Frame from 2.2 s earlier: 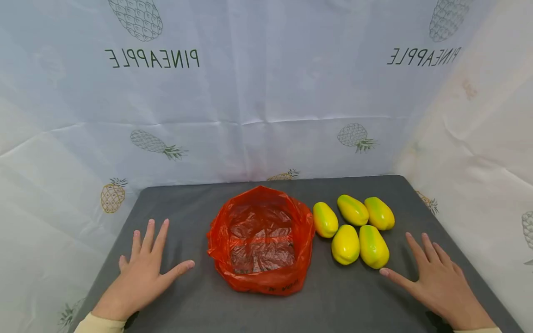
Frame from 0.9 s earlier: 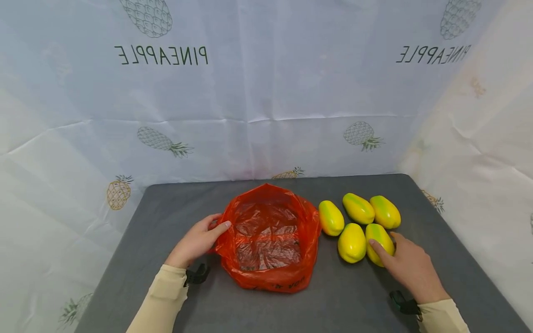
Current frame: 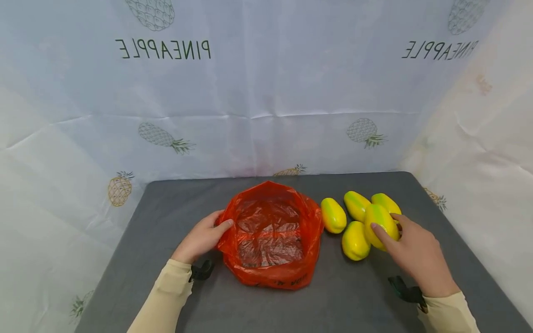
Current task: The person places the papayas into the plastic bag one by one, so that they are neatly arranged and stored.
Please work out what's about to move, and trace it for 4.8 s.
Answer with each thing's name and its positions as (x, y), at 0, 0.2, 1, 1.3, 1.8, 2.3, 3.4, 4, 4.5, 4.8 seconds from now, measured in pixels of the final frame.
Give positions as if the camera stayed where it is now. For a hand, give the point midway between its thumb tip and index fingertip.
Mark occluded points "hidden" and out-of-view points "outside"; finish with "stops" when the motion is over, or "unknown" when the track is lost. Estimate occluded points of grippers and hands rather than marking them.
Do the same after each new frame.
yellow papaya: (381, 227) (358, 213) (274, 206) (259, 209) (253, 211) (250, 212) (253, 214) stops
right hand: (386, 223) (361, 212) (273, 203) (258, 208) (253, 211) (249, 214) (255, 210) (317, 197) (365, 190) (383, 192)

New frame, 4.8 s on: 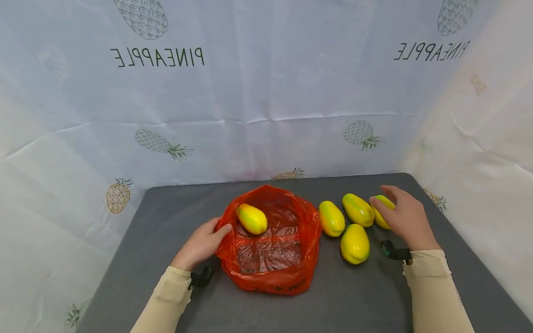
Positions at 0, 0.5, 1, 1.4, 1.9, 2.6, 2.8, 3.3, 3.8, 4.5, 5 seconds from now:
yellow papaya: (382, 210) (382, 210) (384, 211) (384, 210) (384, 211) (389, 210) (392, 210) (394, 203) (373, 194) (299, 203) (261, 229)
right hand: (379, 194) (388, 198) (395, 204) (393, 205) (392, 207) (398, 206) (401, 205) (402, 198) (377, 189) (299, 199) (259, 228)

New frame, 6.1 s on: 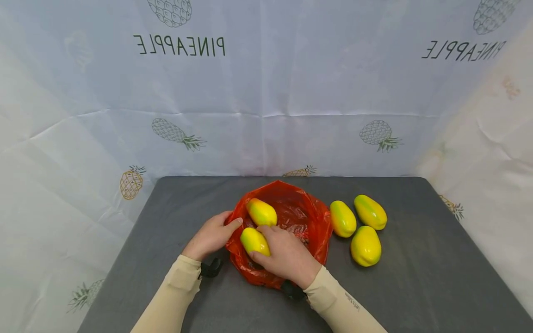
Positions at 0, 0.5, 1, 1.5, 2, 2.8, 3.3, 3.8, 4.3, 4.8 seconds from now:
right hand: (251, 245) (251, 249) (252, 248) (298, 215) (368, 198) (376, 202) (375, 205) (376, 207) (378, 207) (385, 206)

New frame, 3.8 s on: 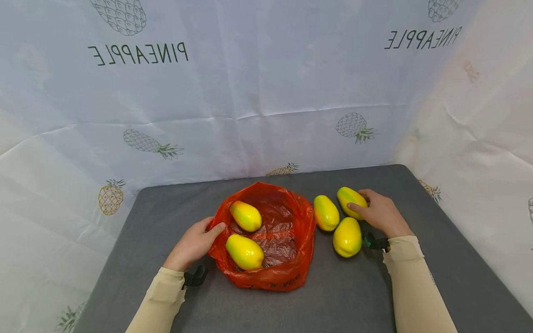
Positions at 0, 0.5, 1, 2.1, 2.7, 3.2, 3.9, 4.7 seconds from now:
yellow papaya: (351, 203) (354, 202) (360, 201) (357, 197) (331, 193) (285, 195) (267, 206) (260, 210)
right hand: (357, 199) (358, 199) (365, 197) (361, 194) (332, 190) (286, 192) (267, 206) (260, 211)

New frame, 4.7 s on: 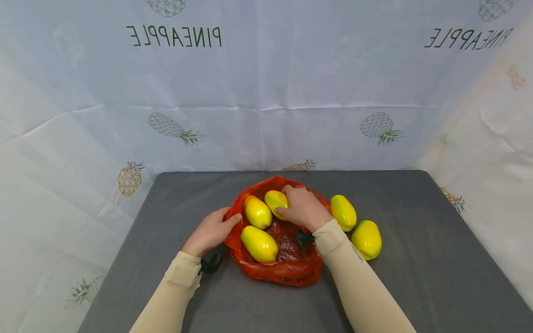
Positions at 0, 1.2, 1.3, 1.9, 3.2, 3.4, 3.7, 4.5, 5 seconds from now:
yellow papaya: (367, 240) (367, 240) (367, 240) (367, 240) (367, 239) (366, 239) (366, 239) (365, 213) (326, 202)
left hand: (238, 217) (238, 215) (238, 215) (239, 216) (231, 228) (230, 232) (231, 233) (235, 236) (236, 237)
right hand: (278, 204) (274, 201) (275, 201) (284, 201) (371, 230) (370, 232) (369, 235) (364, 210) (323, 200)

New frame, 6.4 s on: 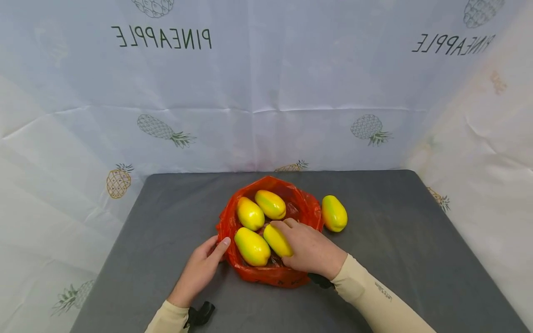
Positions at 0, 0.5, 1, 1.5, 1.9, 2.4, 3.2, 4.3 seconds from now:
yellow papaya: (278, 240) (279, 246) (281, 248) (286, 248) stops
yellow papaya: (334, 213) (334, 213) (334, 213) (334, 213) (334, 213) (336, 211) (337, 211) (334, 201)
right hand: (277, 245) (280, 249) (281, 252) (296, 215) (335, 198) (333, 205) (332, 206) (329, 201)

